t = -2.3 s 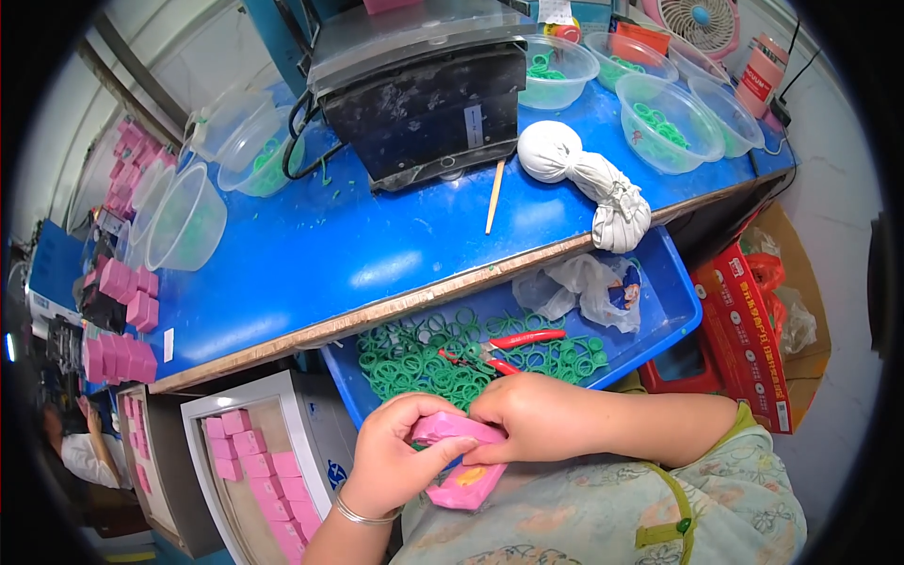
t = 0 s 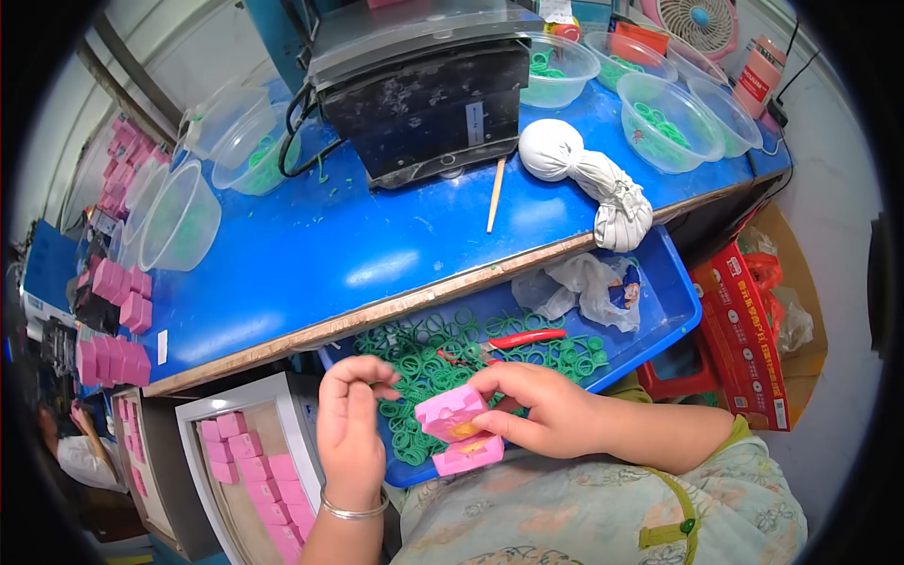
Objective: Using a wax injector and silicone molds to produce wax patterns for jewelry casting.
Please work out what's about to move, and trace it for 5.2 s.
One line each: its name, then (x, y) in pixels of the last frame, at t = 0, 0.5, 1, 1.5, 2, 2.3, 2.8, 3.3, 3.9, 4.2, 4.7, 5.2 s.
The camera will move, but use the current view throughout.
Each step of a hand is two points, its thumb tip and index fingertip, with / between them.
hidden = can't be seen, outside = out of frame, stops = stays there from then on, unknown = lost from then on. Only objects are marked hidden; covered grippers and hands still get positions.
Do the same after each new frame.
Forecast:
pink silicone mold: (459, 428) (457, 408) (455, 402) (408, 372) (293, 321) (322, 325) (418, 340) (439, 412) (438, 6) outside hidden hidden
pink silicone mold: outside outside outside outside outside (449, 245) (344, 255) (344, 255) (346, 266) (346, 266) (341, 271) (334, 271)
clear acrylic plate: (421, 31) (421, 31) (421, 31) (421, 31) (443, 68) (451, 313) (454, 387) (441, 395) (472, 105) (428, 23) (428, 39) (428, 46)
left hand: (413, 405)/(399, 368) (455, 409)/(450, 380) (459, 430)/(446, 376) (424, 399)/(389, 337) (308, 361)/(270, 279) (400, 389)/(262, 258) (457, 398)/(398, 337) (476, 460)/(461, 445) (377, 284)/(321, 238) (366, 284)/(316, 237) (367, 293)/(294, 230) (353, 293)/(280, 225)
right hand: (479, 426)/(469, 398) (486, 395)/(478, 363) (472, 425)/(488, 389) (429, 388)/(408, 330) (553, 115)/(475, 146) (552, 368)/(477, 335) (518, 448)/(465, 421) (511, 455)/(494, 460) (620, 95)/(486, 111) (529, 13)/(489, 43) (502, 20)/(471, 76) (489, 20)/(466, 74)

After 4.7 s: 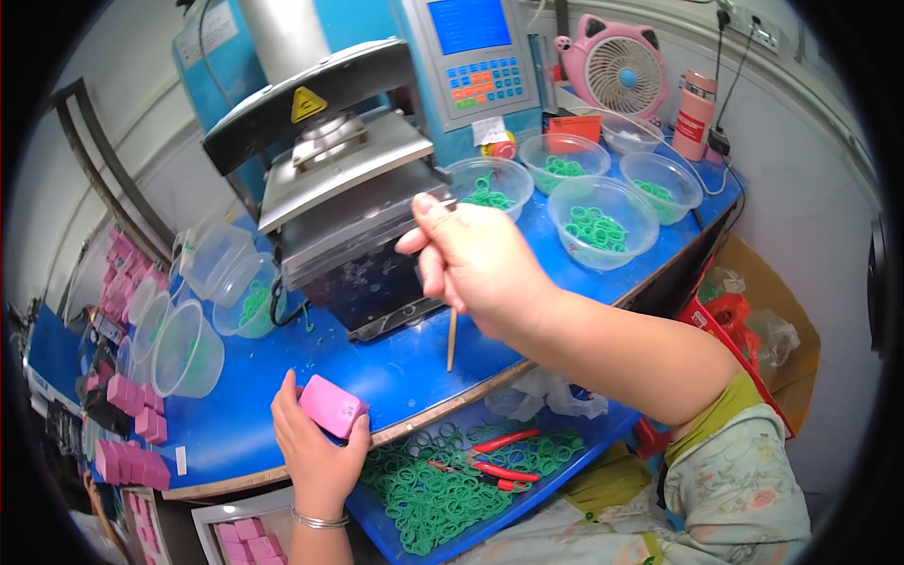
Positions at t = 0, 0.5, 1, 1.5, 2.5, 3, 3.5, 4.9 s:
pink silicone mold: (332, 407) (329, 407) (215, 464) (281, 542) (283, 520) stops
pink silicone mold: hidden hidden hidden hidden (332, 541) (405, 551) (407, 533) (404, 512)
pink mold insert with yellow tip: hidden hidden hidden hidden hidden hidden (427, 517) (427, 366)
left hand: (357, 422)/(289, 377) (345, 423)/(277, 373) (244, 465)/(164, 453) (299, 540)/(271, 539) (337, 548)/(301, 527) outside/(407, 534) (400, 551)/(384, 525) (377, 514)/(386, 496)
right hand: (420, 196)/(405, 251) (410, 196)/(399, 252) (414, 170)/(456, 205) (441, 155)/(476, 199) (416, 542)/(416, 511) (410, 554)/(427, 530) (419, 522)/(437, 538) (425, 372)/(428, 352)

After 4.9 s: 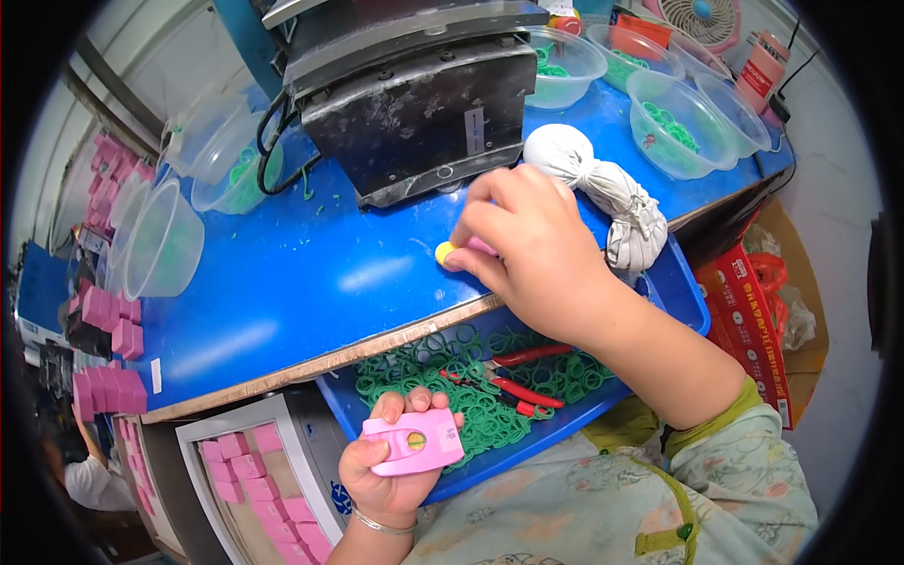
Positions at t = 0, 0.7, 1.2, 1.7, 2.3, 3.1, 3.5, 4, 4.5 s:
pink silicone mold: (412, 442) (440, 452) (454, 434) (453, 440) (454, 449) (398, 465) (405, 464) (380, 434) (381, 455)
green wax ring pattern: hidden hidden hidden hidden (446, 450) (421, 454) (409, 455) (415, 452) (421, 449)
left hand: (381, 448)/(393, 422) (492, 491)/(425, 409) (503, 487)/(404, 383) (458, 458)/(403, 380) (478, 502)/(430, 404) (329, 446)/(370, 400) (323, 427)/(384, 391) (376, 452)/(350, 382) (317, 412)/(334, 413)
right hand: (460, 259)/(469, 232) (480, 422)/(485, 401) (453, 443)/(471, 438) (486, 453)/(461, 440) (491, 407)/(442, 407) (449, 471)/(440, 454) (441, 447)/(439, 413) (431, 460)/(426, 436) (440, 457)/(429, 429)

